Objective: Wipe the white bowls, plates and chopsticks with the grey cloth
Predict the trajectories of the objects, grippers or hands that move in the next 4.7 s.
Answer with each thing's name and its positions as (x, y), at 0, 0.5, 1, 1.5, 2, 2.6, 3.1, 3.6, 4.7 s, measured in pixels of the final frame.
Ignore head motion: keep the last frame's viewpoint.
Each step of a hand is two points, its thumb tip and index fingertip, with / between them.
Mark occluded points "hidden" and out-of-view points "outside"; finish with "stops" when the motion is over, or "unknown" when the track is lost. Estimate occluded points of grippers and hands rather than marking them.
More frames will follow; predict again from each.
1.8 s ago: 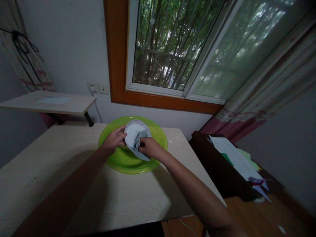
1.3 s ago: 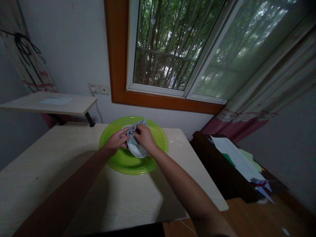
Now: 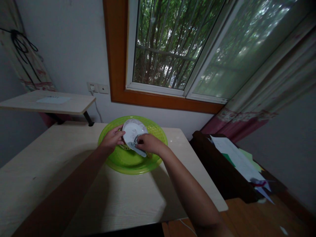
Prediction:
white plate with floral pattern: (135, 134) (138, 139) (138, 137) (137, 135) (139, 140) (138, 137) (139, 140) stops
grey cloth: (137, 145) (130, 133) (145, 136) (131, 142) (138, 128) (143, 148) (131, 135) (132, 140) (130, 139)
left hand: (126, 132)/(126, 125) (128, 134)/(130, 127) stops
right hand: (138, 146)/(137, 145) (133, 135)/(128, 133) (149, 135)/(145, 135) (135, 143)/(131, 143) (141, 128)/(138, 128) (146, 148)/(143, 150) (133, 134)/(129, 133) (133, 140)/(130, 141) (132, 141)/(126, 139)

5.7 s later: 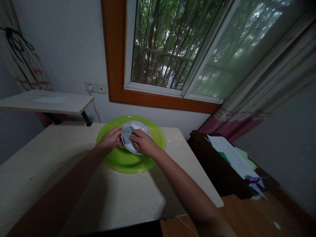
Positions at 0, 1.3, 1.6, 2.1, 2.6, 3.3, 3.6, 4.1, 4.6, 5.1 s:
white plate with floral pattern: (137, 138) (136, 137) (136, 139) (137, 142) (137, 143) (137, 143) (136, 141) (136, 142) (136, 142) (138, 145)
grey cloth: (128, 134) (132, 141) (131, 128) (143, 126) (140, 126) (136, 125) (140, 126) (141, 127) (142, 127) (144, 132)
right hand: (132, 142)/(126, 139) (132, 147)/(127, 145) (131, 133)/(127, 132) (144, 131)/(141, 126) (142, 131)/(138, 127) (138, 133)/(134, 128) (143, 132)/(138, 129) (143, 133)/(139, 129) (144, 132)/(141, 128) (144, 126)/(145, 127)

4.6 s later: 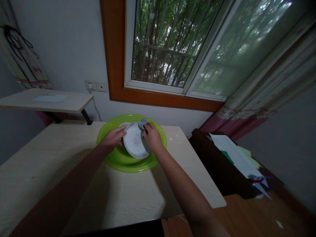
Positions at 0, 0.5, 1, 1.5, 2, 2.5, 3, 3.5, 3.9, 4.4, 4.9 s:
white plate with floral pattern: (137, 140) (138, 143) (139, 144) (139, 144) (138, 144) (138, 144) (138, 143) (137, 142) (137, 142) (136, 139) (129, 128)
grey cloth: (143, 125) (145, 130) (148, 132) (142, 130) (142, 131) (142, 132) (143, 134) (140, 130) (137, 130) (141, 125) (141, 132)
left hand: (128, 133)/(129, 127) (129, 134)/(131, 128) (129, 135)/(131, 129) (130, 136)/(131, 129) (130, 136)/(131, 129) (130, 136)/(131, 130) (129, 135)/(130, 129) (129, 134)/(131, 128) (130, 135)/(131, 128) (125, 131)/(128, 126) (118, 126)/(117, 120)
right hand: (145, 131)/(142, 126) (145, 125)/(146, 125) (153, 123)/(151, 123) (141, 129)/(139, 125) (141, 129)/(139, 126) (142, 130)/(140, 127) (143, 129)/(141, 128) (141, 131)/(137, 128) (135, 137)/(132, 130) (135, 134)/(135, 126) (137, 132)/(140, 135)

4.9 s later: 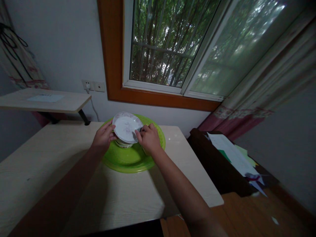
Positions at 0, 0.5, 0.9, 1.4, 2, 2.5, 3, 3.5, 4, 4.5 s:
white plate with floral pattern: (127, 128) (130, 129) (131, 130) (131, 130) (135, 133) (134, 132) (136, 136) (132, 133) (128, 128) (132, 131)
grey cloth: (140, 132) (131, 142) (128, 143) (126, 142) (126, 138) (126, 139) (129, 132) (139, 129) (132, 141) (125, 144)
left hand: (116, 126)/(116, 120) (118, 127)/(118, 120) (120, 127)/(119, 120) (119, 127)/(120, 120) (124, 129)/(126, 124) (121, 128)/(123, 123) (125, 131)/(127, 125) (122, 130)/(121, 123) (117, 127)/(116, 120) (120, 128)/(121, 121)
right hand: (136, 132)/(139, 135) (126, 151)/(121, 139) (125, 153)/(120, 135) (128, 150)/(120, 136) (123, 154)/(121, 131) (124, 155)/(121, 133) (126, 144)/(126, 127) (132, 135)/(137, 129) (132, 139)/(135, 142) (126, 148)/(120, 138)

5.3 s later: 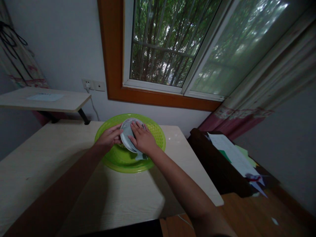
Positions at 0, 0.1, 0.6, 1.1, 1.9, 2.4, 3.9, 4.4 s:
white plate with floral pattern: (135, 136) (134, 134) (128, 128) (129, 129) (134, 134) (134, 135) (136, 136) (131, 132)
grey cloth: (133, 136) (135, 136) (133, 141) (127, 141) (132, 139) (136, 130) (132, 132) (138, 132)
left hand: (124, 131)/(126, 124) (123, 130)/(124, 123) (118, 127)/(116, 120) (118, 127)/(118, 120) (122, 130)/(125, 124) (122, 130)/(124, 124) (124, 131)/(126, 125) (121, 129)/(120, 122)
right hand: (129, 137)/(131, 125) (132, 135)/(134, 125) (136, 138)/(137, 139) (129, 142)/(123, 136) (130, 141)/(126, 138) (134, 133)/(134, 125) (127, 142)/(124, 128) (137, 134)/(138, 132)

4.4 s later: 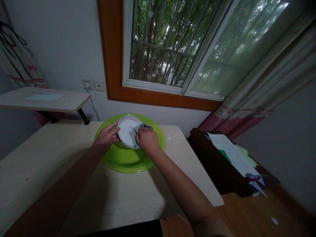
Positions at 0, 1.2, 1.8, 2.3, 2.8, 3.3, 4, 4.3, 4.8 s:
white plate with floral pattern: (131, 132) (135, 141) (131, 132) (134, 134) (136, 138) (135, 140) (130, 131) (128, 128) (130, 127)
grey cloth: (138, 132) (132, 132) (138, 137) (130, 142) (128, 134) (139, 128) (142, 128) stops
left hand: (121, 129)/(120, 122) (126, 133)/(129, 127) (119, 128)/(118, 122) (123, 130)/(124, 123) (125, 131)/(128, 126) (124, 132)/(127, 126) (116, 127)/(118, 121) (115, 126)/(116, 119) (118, 129)/(116, 120)
right hand: (137, 134)/(138, 132) (133, 133)/(130, 129) (140, 137)/(139, 135) (131, 142)/(127, 143) (129, 140)/(123, 131) (141, 129)/(138, 123) (145, 127)/(143, 124) stops

